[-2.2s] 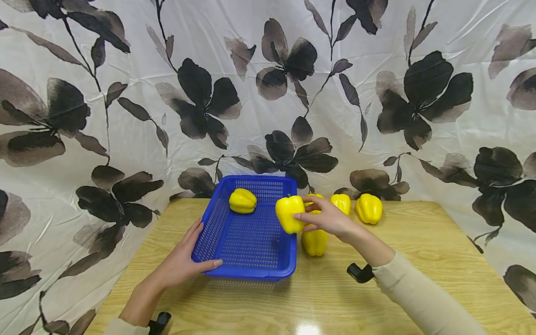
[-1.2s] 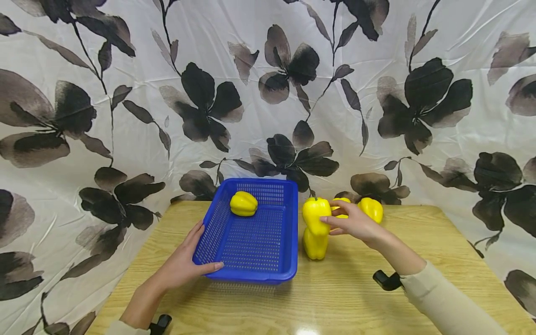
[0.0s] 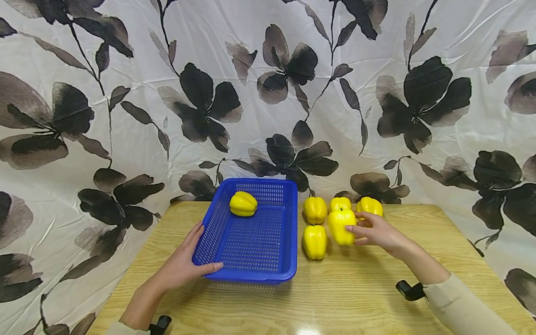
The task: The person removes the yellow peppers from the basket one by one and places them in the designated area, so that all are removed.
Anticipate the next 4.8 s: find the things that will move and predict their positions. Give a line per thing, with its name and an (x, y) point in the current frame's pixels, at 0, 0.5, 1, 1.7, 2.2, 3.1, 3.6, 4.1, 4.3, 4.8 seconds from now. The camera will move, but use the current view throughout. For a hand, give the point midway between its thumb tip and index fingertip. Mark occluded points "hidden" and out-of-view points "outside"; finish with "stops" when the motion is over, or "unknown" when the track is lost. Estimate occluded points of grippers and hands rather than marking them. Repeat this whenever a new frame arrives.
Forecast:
yellow bell pepper: (343, 227) (346, 232) (348, 239) (349, 242) stops
right hand: (340, 221) (344, 228) (345, 232) (346, 235) (345, 237) (347, 237) (350, 238) (360, 237) (361, 232) (339, 224)

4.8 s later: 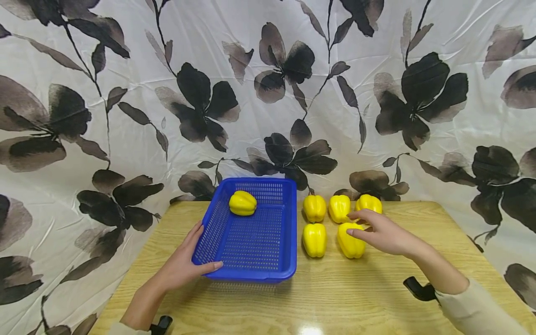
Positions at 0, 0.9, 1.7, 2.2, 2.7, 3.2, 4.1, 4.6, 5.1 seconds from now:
yellow bell pepper: (243, 203) (243, 203) (243, 203) (243, 203) (242, 203) (242, 203) (241, 204) (239, 203) (233, 196)
right hand: (338, 223) (296, 216) (255, 201) (238, 198) (231, 196) (231, 198) (233, 200) (232, 198) (231, 190)

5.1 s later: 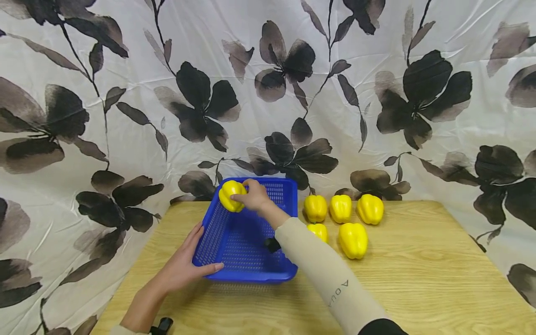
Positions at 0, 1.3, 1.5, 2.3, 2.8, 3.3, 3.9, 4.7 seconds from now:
yellow bell pepper: (233, 196) (265, 194) (270, 196) (292, 208) (306, 210) (325, 209) (351, 208) (375, 219)
right hand: (231, 190) (262, 188) (268, 190) (288, 201) (303, 203) (323, 203) (348, 202) (372, 212)

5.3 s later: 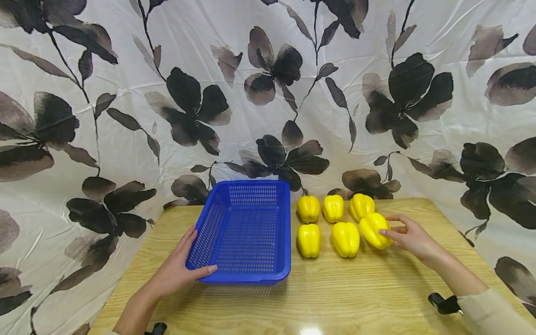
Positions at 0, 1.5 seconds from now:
right hand: (372, 224) (380, 231)

